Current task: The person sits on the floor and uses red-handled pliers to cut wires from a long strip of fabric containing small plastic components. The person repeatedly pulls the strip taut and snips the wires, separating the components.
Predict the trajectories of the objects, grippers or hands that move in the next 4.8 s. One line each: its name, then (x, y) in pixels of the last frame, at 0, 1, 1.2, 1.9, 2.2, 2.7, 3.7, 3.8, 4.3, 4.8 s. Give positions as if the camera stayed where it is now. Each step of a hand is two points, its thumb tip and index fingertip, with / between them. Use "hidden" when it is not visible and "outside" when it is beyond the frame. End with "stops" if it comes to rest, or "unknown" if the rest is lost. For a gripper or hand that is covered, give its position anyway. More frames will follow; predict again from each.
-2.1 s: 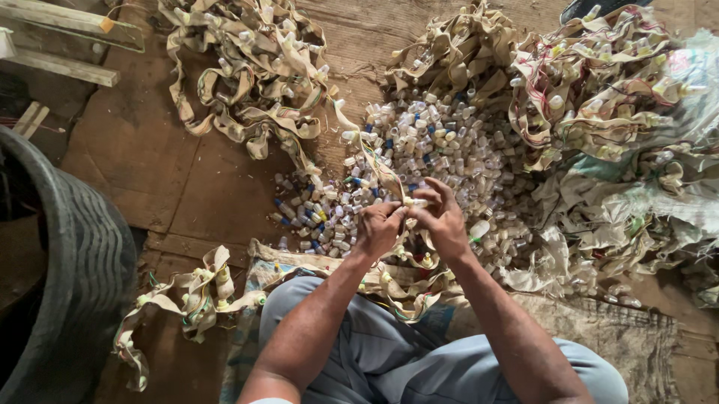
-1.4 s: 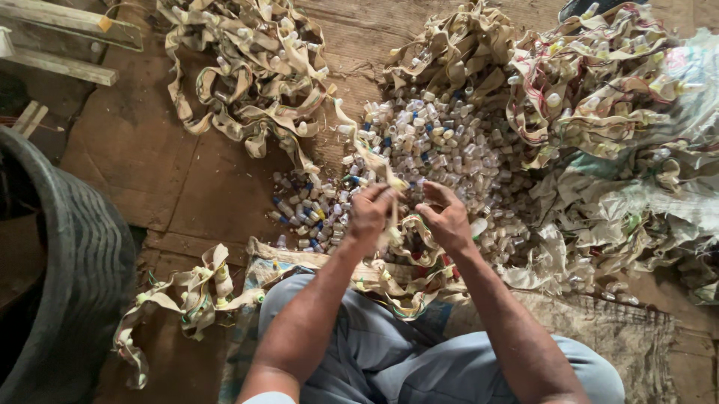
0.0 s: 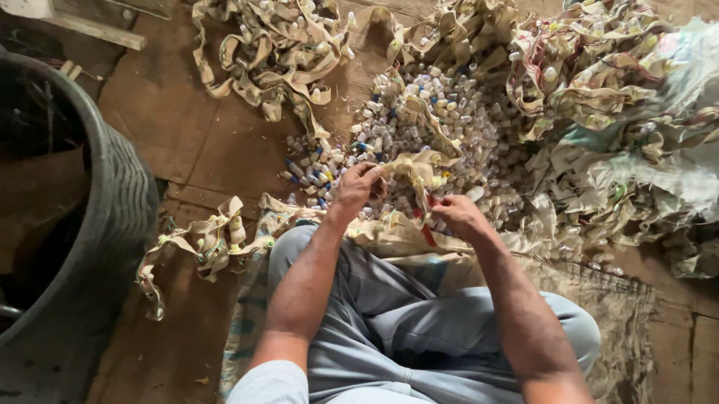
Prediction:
red-handled pliers: (427, 219) (499, 187) (489, 188) (413, 206) (418, 196) (421, 193) (419, 196) (423, 197) (416, 194) (413, 192)
long beige fabric strip with bulb sockets: (413, 168) (417, 142) (414, 135) (411, 118) (409, 119) (407, 120) (410, 118) (411, 118) (410, 122) (407, 123)
left hand: (383, 168)/(388, 174) (388, 174)/(393, 167) (383, 162)/(391, 151) (383, 145)/(385, 138) (384, 145)/(383, 141) (388, 149)/(387, 148) (394, 158)/(394, 155) (394, 157)/(395, 154) (388, 153)/(386, 148) (378, 150)/(378, 146)
right hand: (433, 209)/(433, 213) (494, 235)/(485, 226) (472, 223)/(475, 215) (423, 256)/(413, 238) (430, 231)/(424, 214) (434, 225)/(433, 205) (433, 231)/(428, 214) (436, 227)/(432, 211) (416, 218)/(424, 199) (412, 219)/(409, 218)

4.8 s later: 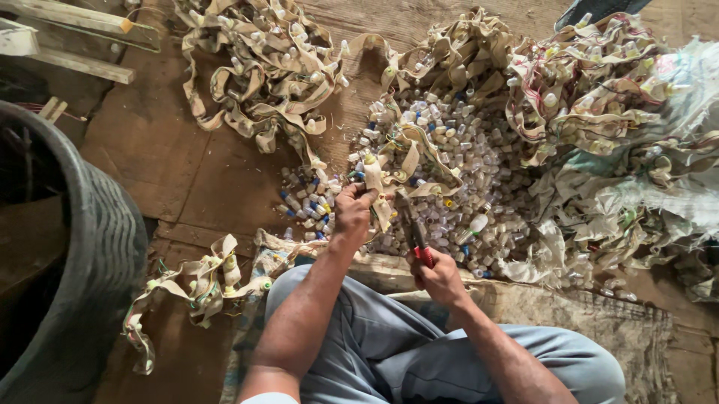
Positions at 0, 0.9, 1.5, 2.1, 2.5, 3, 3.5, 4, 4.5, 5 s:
red-handled pliers: (413, 233) (419, 227) (430, 229) (434, 228) (433, 226) (419, 233) (416, 231) (419, 230) stops
left hand: (376, 191)/(376, 186) (381, 185)/(377, 196) (387, 191)/(382, 200) (390, 197)/(386, 205) (393, 202)/(389, 210) (388, 186)/(382, 207) (390, 187)/(389, 185) (386, 186)/(385, 184) (386, 187)/(385, 185) (390, 191)/(390, 186)
right hand: (412, 261)/(409, 259) (428, 254)/(431, 227) (439, 250)/(443, 221) (439, 247)/(445, 218) (442, 245)/(442, 220) (418, 259)/(418, 237) (420, 257)/(423, 236) (430, 256)/(429, 227) (436, 254)/(422, 224) (427, 249)/(433, 249)

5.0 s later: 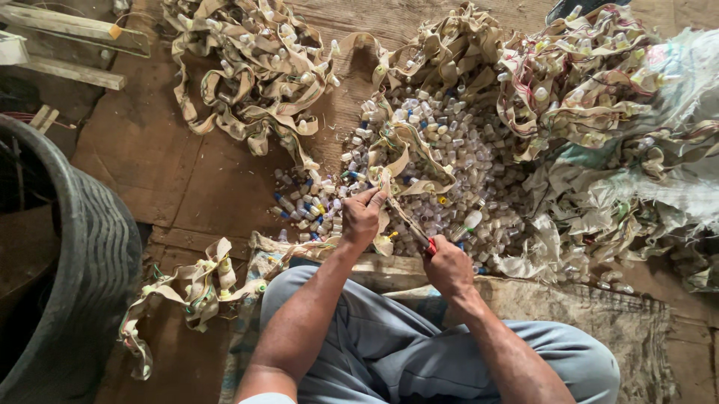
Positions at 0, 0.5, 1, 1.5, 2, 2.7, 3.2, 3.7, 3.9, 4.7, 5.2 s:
red-handled pliers: (418, 231) (409, 237) (406, 234) (405, 238) (404, 238) (405, 237) (406, 238) (399, 241) (400, 259) (409, 242) (408, 243)
long beige fabric strip with bulb sockets: (398, 165) (400, 167) (398, 166) (398, 168) (398, 167) (399, 168) (398, 169) (395, 171) (380, 171) (371, 163) (389, 175)
left hand: (384, 191)/(384, 187) (382, 189)/(386, 191) (379, 189)/(382, 189) (378, 186)/(378, 184) (382, 187)/(380, 185) (383, 189)/(381, 187) (383, 189)/(382, 188) (375, 196)/(380, 195) (343, 181)/(347, 178) (371, 184)/(369, 181) (375, 190)/(380, 191)
right hand: (423, 248)/(429, 248) (403, 257)/(409, 271) (408, 257)/(411, 256) (403, 259)/(405, 259) (404, 262)/(404, 261) (403, 262)/(406, 254) (404, 258)/(408, 256) (394, 264)/(395, 269) (393, 275)/(394, 279) (403, 261)/(398, 258) (403, 263)/(400, 256)

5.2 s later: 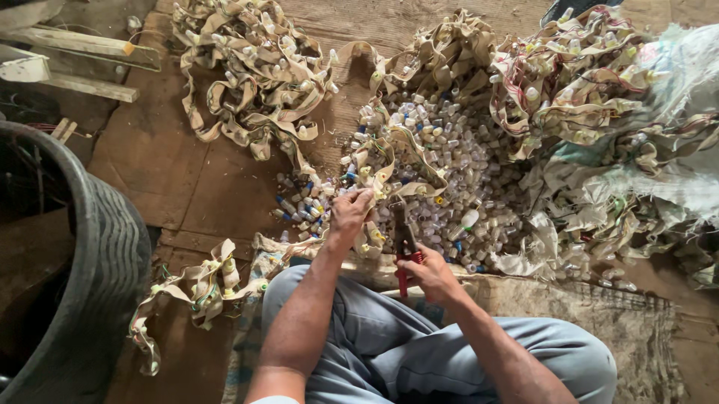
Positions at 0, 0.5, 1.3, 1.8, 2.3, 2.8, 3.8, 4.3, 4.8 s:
red-handled pliers: (404, 241) (434, 242) (452, 218) (444, 223) (411, 230) (409, 230) (413, 234) (427, 235) (439, 218)
long beige fabric strip with bulb sockets: (384, 175) (397, 184) (403, 187) (397, 181) (382, 174) (383, 175) (386, 181) (399, 187) (403, 193)
left hand: (371, 190)/(376, 191) (397, 209)/(394, 211) (405, 223)/(404, 209) (398, 212)/(398, 210) (379, 195)/(378, 196) (382, 201)/(381, 200) (378, 203)/(374, 196) (389, 199)/(391, 202) (418, 229)/(408, 216)
right hand: (401, 261)/(398, 255) (417, 244)/(426, 233) (434, 227)/(444, 216) (430, 230)/(436, 223) (413, 251)/(410, 226) (410, 254)/(413, 222) (410, 247)/(407, 249) (409, 241)/(417, 228) (420, 233)/(428, 228)

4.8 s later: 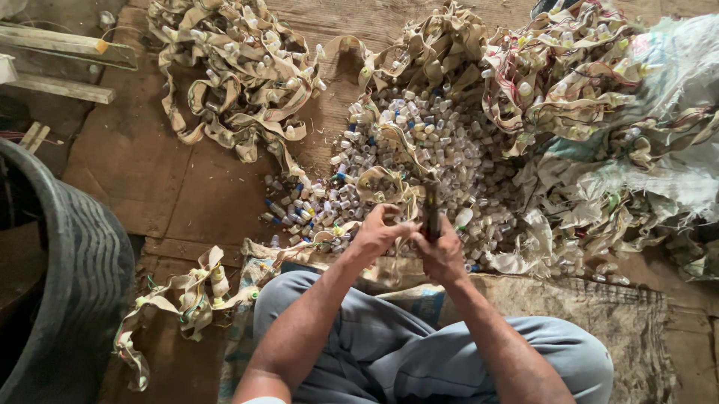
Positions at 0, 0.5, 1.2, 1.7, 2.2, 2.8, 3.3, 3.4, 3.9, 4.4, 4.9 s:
red-handled pliers: (431, 215) (453, 209) (421, 228) (408, 235) (407, 235) (409, 237) (408, 234) (411, 237) (421, 232) (439, 227) (442, 214)
long beige fabric strip with bulb sockets: (395, 191) (395, 191) (374, 182) (374, 181) (376, 182) (383, 184) (382, 183) (381, 182) (384, 190) (408, 211) (398, 205)
left hand: (411, 227)/(401, 213) (405, 223)/(400, 200) (382, 193)/(360, 171) (384, 195)/(366, 170) (381, 198)/(367, 172) (380, 205)/(375, 173) (383, 203)/(376, 170) (383, 202)/(376, 171) (376, 206)/(387, 188) (403, 240)/(411, 231) (403, 220)/(404, 221)
right hand: (413, 231)/(421, 225) (429, 220)/(436, 215) (414, 234)/(413, 235) (406, 249)/(407, 232) (406, 249)/(403, 230) (404, 252)/(403, 236) (398, 247)/(405, 256) (399, 244)/(405, 258) (411, 234)/(410, 239) (429, 221)/(430, 213) (420, 227)/(430, 215)

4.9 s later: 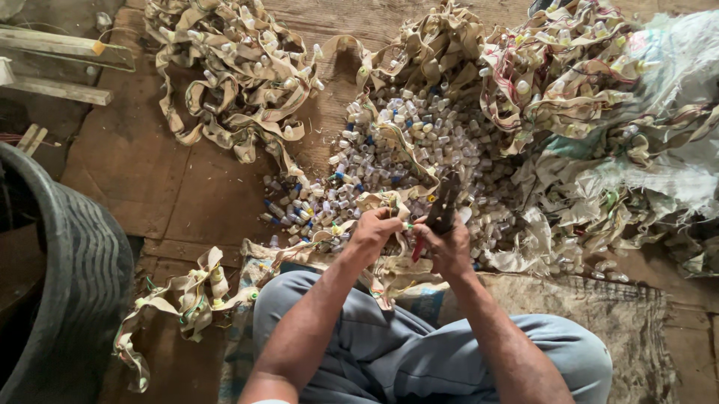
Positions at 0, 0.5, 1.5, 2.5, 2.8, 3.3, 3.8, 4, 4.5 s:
red-handled pliers: (440, 213) (444, 219) (406, 235) (414, 234) (415, 235) (420, 233) (427, 231) (441, 221) (435, 220)
long beige fabric strip with bulb sockets: (397, 204) (387, 202) (378, 195) (376, 195) (375, 198) (385, 205) (398, 220) (395, 215) (394, 202)
left hand: (402, 219)/(403, 220) (402, 219)/(404, 225) (383, 206)/(391, 206) (387, 203)/(393, 201) (379, 214)/(385, 210) (389, 231)/(393, 230) (395, 255)/(400, 250) (384, 250)/(388, 246) (412, 223)/(412, 226)
right hand: (419, 226)/(428, 214) (430, 221)/(431, 220) (412, 252)/(403, 225) (402, 236)/(403, 246) (405, 234)/(411, 245) (411, 237)/(407, 240) (411, 236)/(410, 234) (421, 231)/(420, 227) (419, 230)/(422, 221)

